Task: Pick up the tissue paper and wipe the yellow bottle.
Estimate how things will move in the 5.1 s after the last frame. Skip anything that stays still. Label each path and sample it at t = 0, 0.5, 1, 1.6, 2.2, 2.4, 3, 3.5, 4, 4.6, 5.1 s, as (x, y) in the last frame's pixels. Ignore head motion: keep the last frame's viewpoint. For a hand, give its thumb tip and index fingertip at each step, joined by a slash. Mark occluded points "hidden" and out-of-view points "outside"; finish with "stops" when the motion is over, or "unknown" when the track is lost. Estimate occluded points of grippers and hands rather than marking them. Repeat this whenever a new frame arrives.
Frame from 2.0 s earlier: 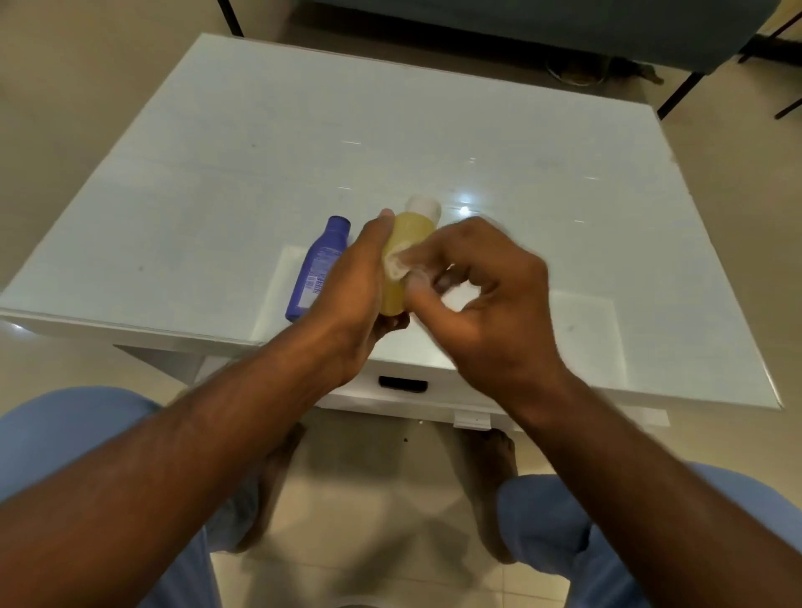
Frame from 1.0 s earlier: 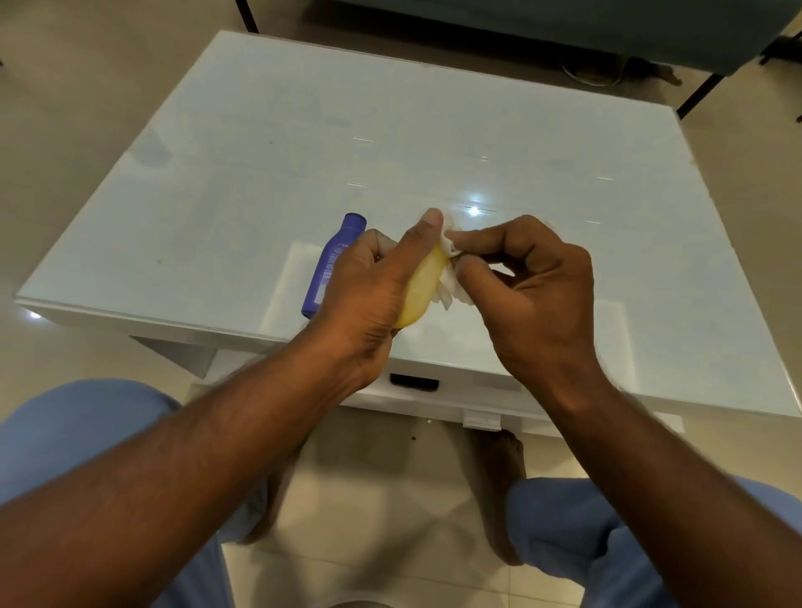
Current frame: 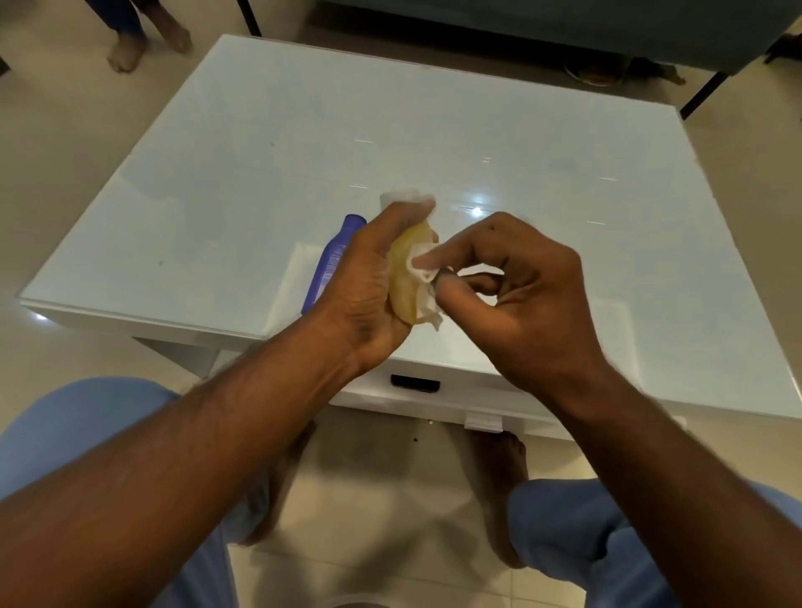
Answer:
yellow bottle with white cap: (406, 259) (381, 243) (398, 275) (420, 292) (415, 281) (381, 273) (379, 262) (375, 257) (368, 250) (386, 252) (368, 252)
white tissue paper: (426, 278) (390, 320) (413, 263) (426, 254) (430, 248) (401, 297) (413, 285) (415, 298) (416, 302) (432, 286) (413, 316)
left hand: (430, 207)/(442, 222) (332, 158)/(399, 206) (357, 192)/(418, 229) (406, 205)/(457, 238) (381, 202)/(446, 229) (351, 202)/(403, 229) (340, 201)/(393, 214) (341, 197)/(395, 209) (326, 195)/(384, 203) (331, 182)/(399, 201) (319, 187)/(385, 206)
right hand: (446, 276)/(431, 265) (398, 329)/(393, 322) (433, 276)/(416, 265) (453, 269)/(431, 261) (460, 268)/(439, 256) (421, 311)/(402, 307) (443, 289)/(419, 281) (443, 293)/(419, 285) (442, 292)/(420, 288) (454, 270)/(430, 261) (426, 295)/(409, 298)

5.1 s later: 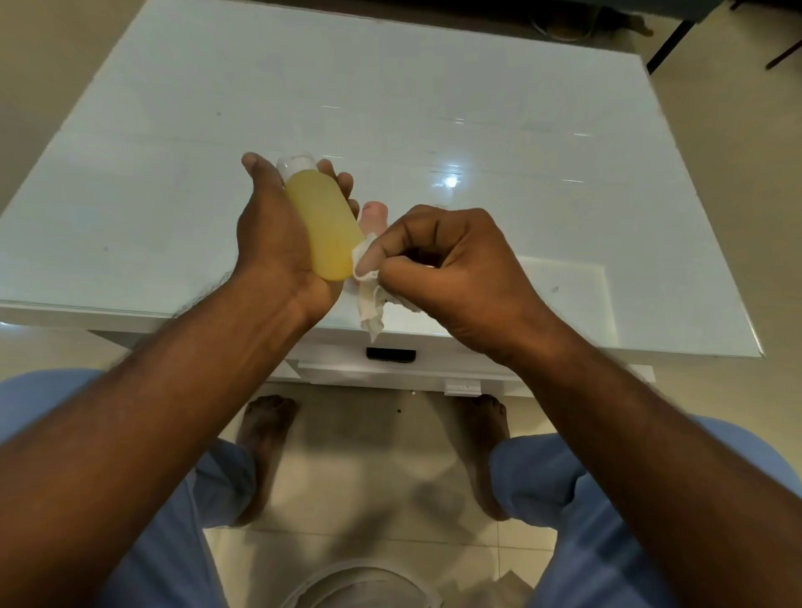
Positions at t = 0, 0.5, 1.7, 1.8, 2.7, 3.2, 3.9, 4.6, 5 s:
yellow bottle with white cap: (322, 219) (345, 229) hidden hidden hidden (419, 209) (394, 174) (398, 171) (374, 165)
white tissue paper: (370, 281) (384, 244) hidden hidden hidden (454, 161) (425, 196) (422, 195) (397, 207)
left hand: (262, 152)/(336, 168) (291, 147)/(362, 181) unknown
right hand: (382, 259)/(362, 262) (397, 234)/(378, 234) unknown

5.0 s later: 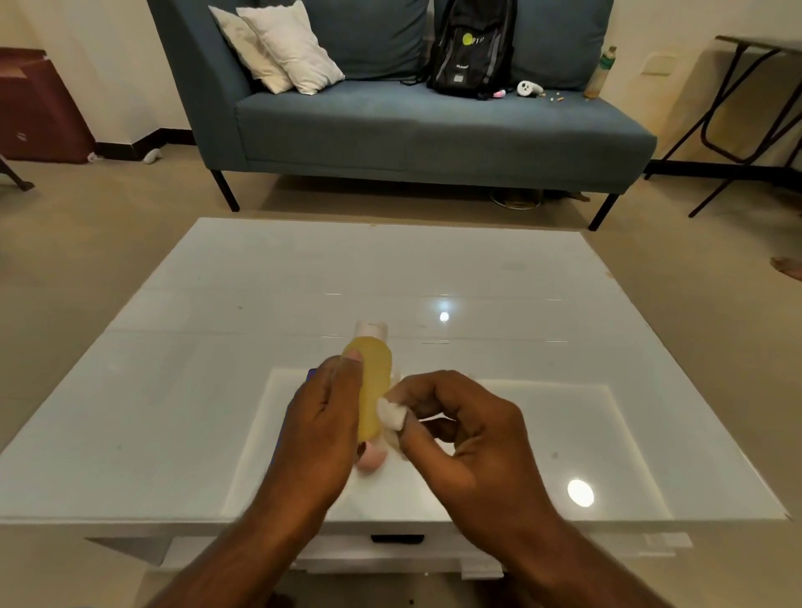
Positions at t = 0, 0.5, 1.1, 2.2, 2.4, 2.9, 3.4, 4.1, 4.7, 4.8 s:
yellow bottle with white cap: (371, 380) (397, 401) (374, 391) (376, 390) (388, 397) (382, 388) (380, 389) (398, 402) (396, 400) (383, 394)
white tissue paper: (392, 417) (429, 376) (377, 440) (417, 390) (428, 389) (426, 397) (445, 384) (436, 372) (435, 375) (417, 400)
left hand: (353, 353)/(374, 377) (380, 370)/(393, 375) (360, 354)/(383, 376) (357, 357)/(370, 368) (374, 359)/(387, 392) (362, 359)/(359, 369) (360, 358)/(350, 365) (368, 377)/(371, 396) (369, 372)/(369, 383) (359, 363)/(366, 375)
right hand: (399, 411)/(395, 406) (430, 383)/(429, 377) (384, 431)/(388, 431) (404, 399)/(412, 368) (415, 393)/(415, 374) (431, 390)/(418, 380) (434, 389)/(432, 362) (435, 374)/(440, 362) (431, 379)/(435, 367) (410, 402)/(414, 391)

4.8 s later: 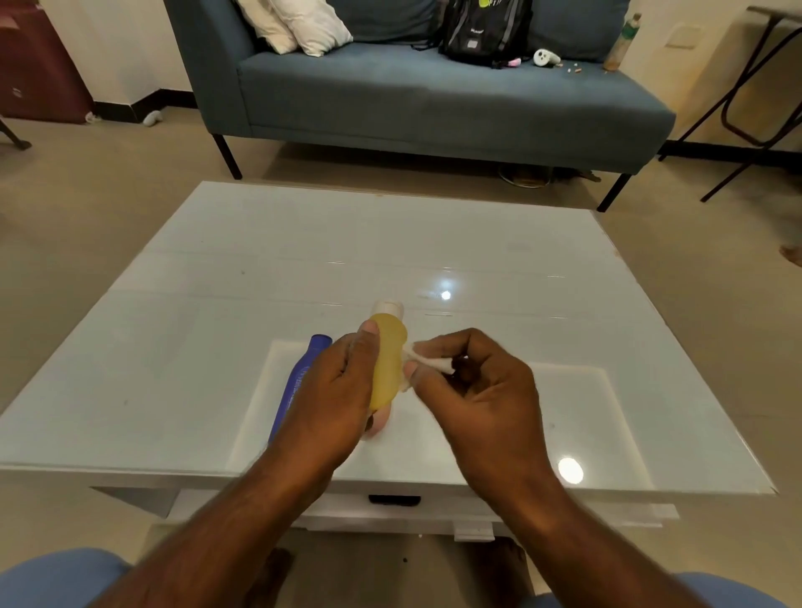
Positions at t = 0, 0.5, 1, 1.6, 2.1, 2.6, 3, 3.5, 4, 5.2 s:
yellow bottle with white cap: (387, 357) (396, 359) (382, 353) (382, 353) (398, 362) (382, 353) (377, 351) (406, 371) (398, 370) (408, 374)
white tissue paper: (421, 364) (434, 346) (416, 364) (415, 372) (436, 350) (412, 381) (407, 377) (443, 342) (432, 350) (440, 347)
left hand: (364, 326)/(371, 338) (365, 336)/(366, 347) (365, 316)/(370, 340) (363, 321)/(366, 333) (369, 338)/(374, 342) (360, 319)/(373, 341) (353, 324)/(356, 338) (379, 346)/(389, 364) (385, 339)/(387, 349) (382, 346)/(387, 360)
right hand: (414, 366)/(418, 354) (428, 347)/(433, 338) (412, 364)/(418, 355) (411, 374)/(415, 367) (431, 352)/(433, 348) (405, 380)/(408, 377) (408, 376)/(410, 370) (441, 341)/(443, 336) (435, 351)/(434, 341) (439, 346)/(441, 339)

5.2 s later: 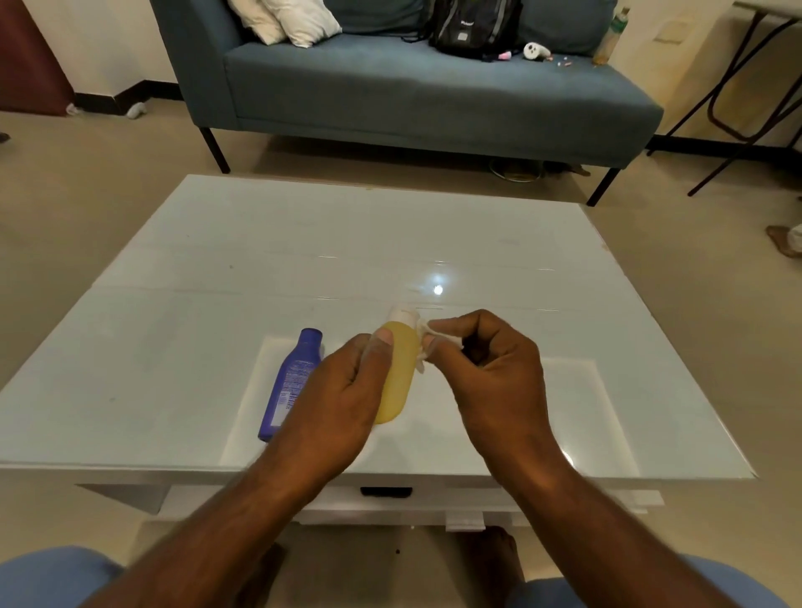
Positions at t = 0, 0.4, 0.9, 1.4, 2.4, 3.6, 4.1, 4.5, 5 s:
yellow bottle with white cap: (397, 366) (394, 365) (387, 345) (405, 370) (392, 371) (408, 377) (395, 385) (391, 368) (373, 354)
white tissue paper: (429, 338) (425, 338) (424, 341) (444, 362) (425, 348) (441, 342) (416, 345) (406, 338) (391, 367)
left hand: (371, 339)/(376, 352) (378, 340)/(389, 348) (362, 320)/(372, 327) (384, 335)/(382, 392) (375, 348)/(366, 354) (406, 381)/(389, 347) (405, 362)/(392, 355) (372, 344)/(374, 350) (370, 329)/(369, 334)
right hand: (428, 337)/(430, 331) (429, 338)/(428, 328) (426, 341)/(423, 328) (448, 339)/(430, 328) (428, 334)/(413, 311) (435, 336)/(419, 350) (414, 352)/(405, 314) (408, 349)/(397, 305) (392, 364)/(374, 337)

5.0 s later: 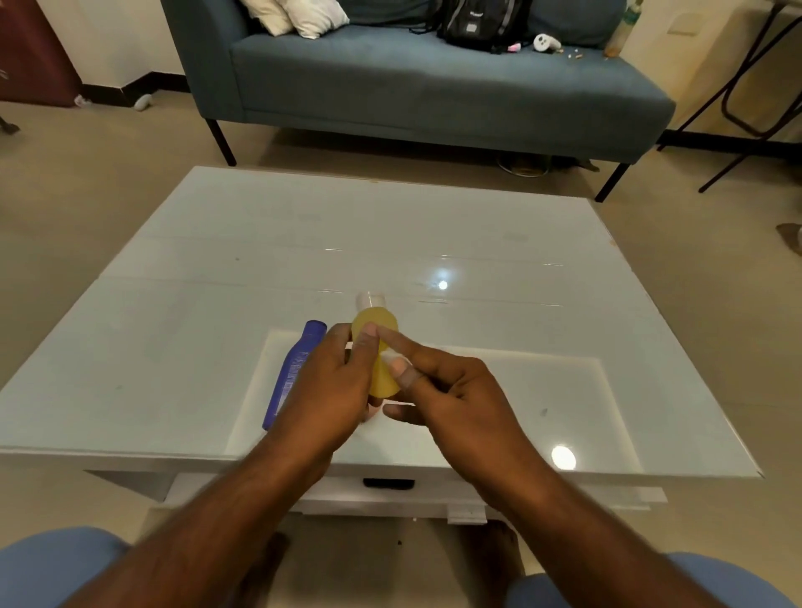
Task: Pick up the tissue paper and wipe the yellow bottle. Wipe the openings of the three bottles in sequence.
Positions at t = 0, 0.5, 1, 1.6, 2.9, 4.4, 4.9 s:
yellow bottle with white cap: (377, 347) (434, 375) (441, 384) stops
white tissue paper: (395, 360) (452, 375) (481, 404) (485, 403) hidden (399, 336) (381, 358)
blue lotion bottle: (292, 374) (292, 374) (292, 374) (292, 374) (292, 374) (374, 345) hidden
left hand: (374, 321)/(373, 327) (372, 363)/(371, 332) (372, 371)/(374, 340) (377, 380)/(367, 331) (377, 404)/(383, 357) (385, 359)/(377, 322) (392, 359)/(393, 329)
right hand: (396, 356)/(378, 329) (438, 373)/(435, 359) (486, 400)/(479, 391) (502, 396)/(495, 387) (469, 401)/(472, 372) (419, 348)/(411, 323) (408, 354)/(395, 332)

